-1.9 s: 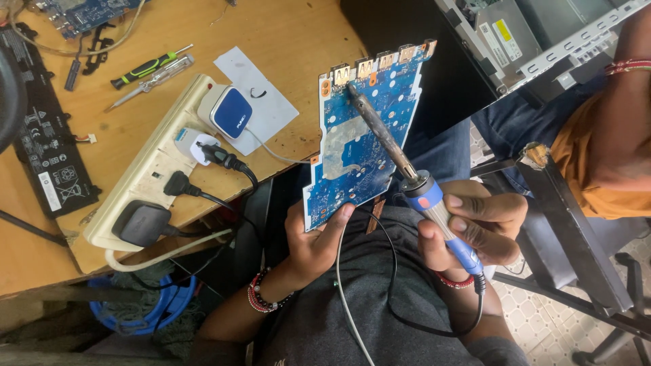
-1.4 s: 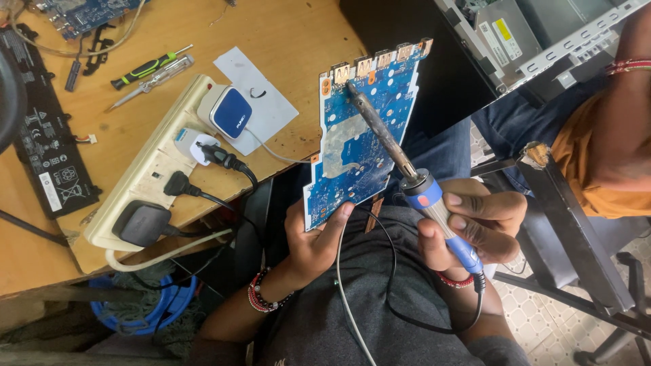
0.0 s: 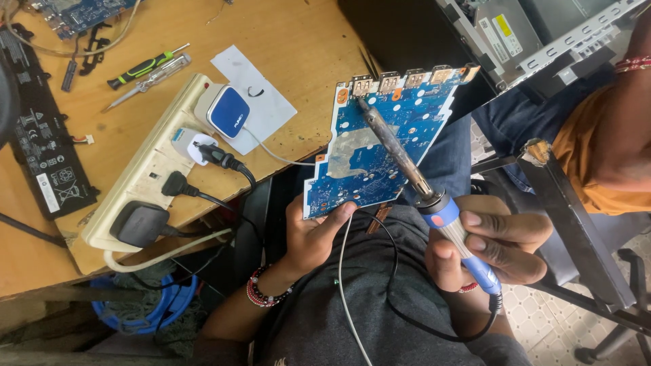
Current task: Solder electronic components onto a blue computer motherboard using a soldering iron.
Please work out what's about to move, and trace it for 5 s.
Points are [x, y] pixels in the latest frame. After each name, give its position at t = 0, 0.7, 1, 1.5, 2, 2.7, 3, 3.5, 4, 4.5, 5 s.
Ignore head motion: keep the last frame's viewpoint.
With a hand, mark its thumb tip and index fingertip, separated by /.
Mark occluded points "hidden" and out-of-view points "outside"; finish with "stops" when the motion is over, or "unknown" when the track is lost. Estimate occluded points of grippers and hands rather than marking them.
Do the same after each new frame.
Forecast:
blue-handled soldering iron: [432, 202] [430, 204] [431, 202] [432, 198] [422, 193] [430, 188] [440, 181] [433, 185] [426, 188] [448, 196] [425, 193]
right hand: [445, 242]/[485, 242] [442, 247]/[481, 245] [443, 243]/[482, 242] [446, 246]/[488, 237] [436, 238]/[473, 236] [445, 238]/[481, 228] [465, 228]/[497, 214] [451, 237]/[488, 226] [441, 235]/[475, 228] [457, 240]/[501, 240] [443, 244]/[475, 234]

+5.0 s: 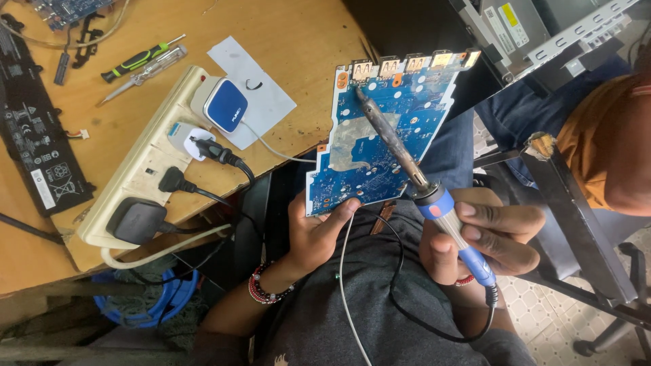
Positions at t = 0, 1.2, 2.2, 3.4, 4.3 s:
right hand: [445, 242]/[477, 232] [455, 237]/[488, 219] [457, 237]/[490, 219] [452, 235]/[489, 218] [451, 234]/[483, 217]

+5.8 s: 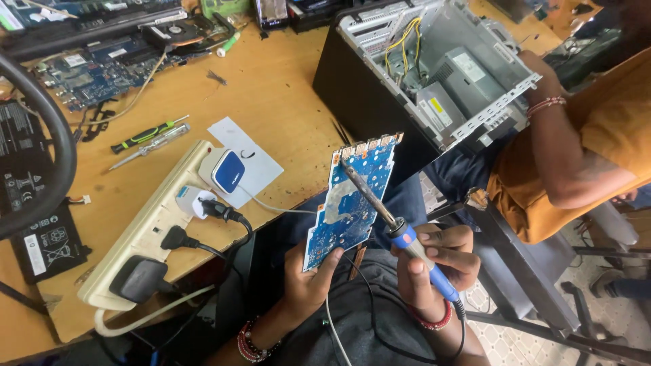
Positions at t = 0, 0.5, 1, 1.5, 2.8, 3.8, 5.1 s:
blue-handled soldering iron: [398, 229] [398, 227] [407, 236] [407, 240] [409, 240] [406, 242] [400, 243]
right hand: [416, 266]/[436, 254] [416, 264]/[437, 249] [427, 275]/[448, 262] [426, 279]/[448, 268] [431, 279]/[451, 263] [420, 282]/[443, 271] [410, 276]/[433, 276]

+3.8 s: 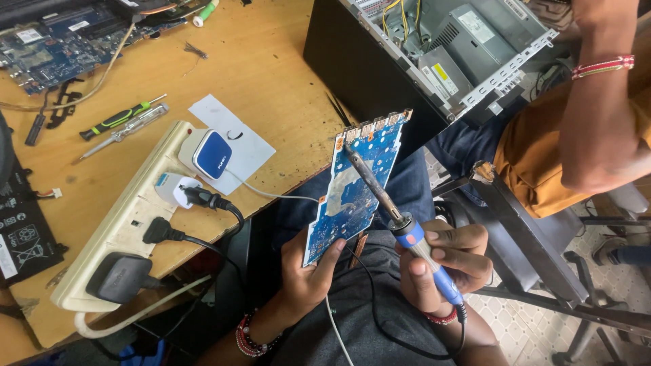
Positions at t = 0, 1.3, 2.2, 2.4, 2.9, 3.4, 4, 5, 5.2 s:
right hand: [418, 266]/[443, 253] [408, 260]/[432, 258] [410, 259]/[434, 259] [409, 261]/[429, 261] [407, 262]/[431, 264] [406, 266]/[417, 266] [416, 262]/[440, 263] [424, 263]/[451, 260] [425, 263]/[452, 260]

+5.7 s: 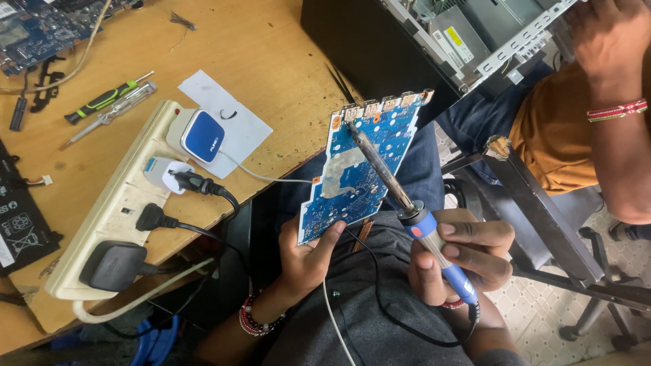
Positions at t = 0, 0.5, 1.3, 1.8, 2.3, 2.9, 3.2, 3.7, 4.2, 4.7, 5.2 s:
blue motherboard with USB ports: [359, 167] [360, 166] [360, 166] [352, 162] [350, 161] [347, 159] [344, 158] [345, 161] [350, 166] [356, 171] [360, 175]
blue-handled soldering iron: [413, 213] [413, 212] [412, 211] [423, 217] [410, 273] [402, 276] [400, 276] [400, 267] [431, 219] [425, 224] [431, 213]
left hand: [340, 226]/[341, 209] [340, 226]/[341, 210] [341, 225]/[343, 208] [338, 223]/[338, 206] [338, 224]/[335, 203] [335, 222]/[330, 201] [335, 221]/[329, 201] [335, 222]/[329, 202] [338, 228]/[337, 208] [339, 230]/[339, 209] [340, 233]/[343, 216]
right hand: [432, 251]/[458, 250] [431, 251]/[457, 248] [428, 253]/[458, 245] [438, 263]/[470, 253] [430, 322]/[451, 309] [424, 325]/[450, 306] [423, 323]/[444, 301] [420, 311]/[440, 296] [451, 281]/[455, 246] [437, 273]/[461, 249] [455, 263]/[473, 232]

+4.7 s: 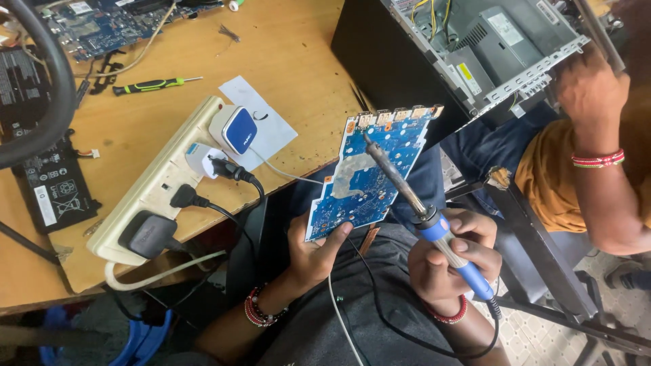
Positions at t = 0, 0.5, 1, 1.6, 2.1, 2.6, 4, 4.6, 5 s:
blue-handled soldering iron: [428, 219] [434, 211] [439, 210] [440, 210] [443, 208] [444, 211] [439, 213] [440, 214] [439, 206]
right hand: [437, 262]/[460, 243] [453, 255]/[470, 231] [459, 249]/[473, 224] [462, 249]/[476, 225] [460, 243]/[472, 226] [462, 247]/[477, 226] [451, 250]/[466, 235] [449, 253]/[468, 236] [447, 243]/[466, 229]

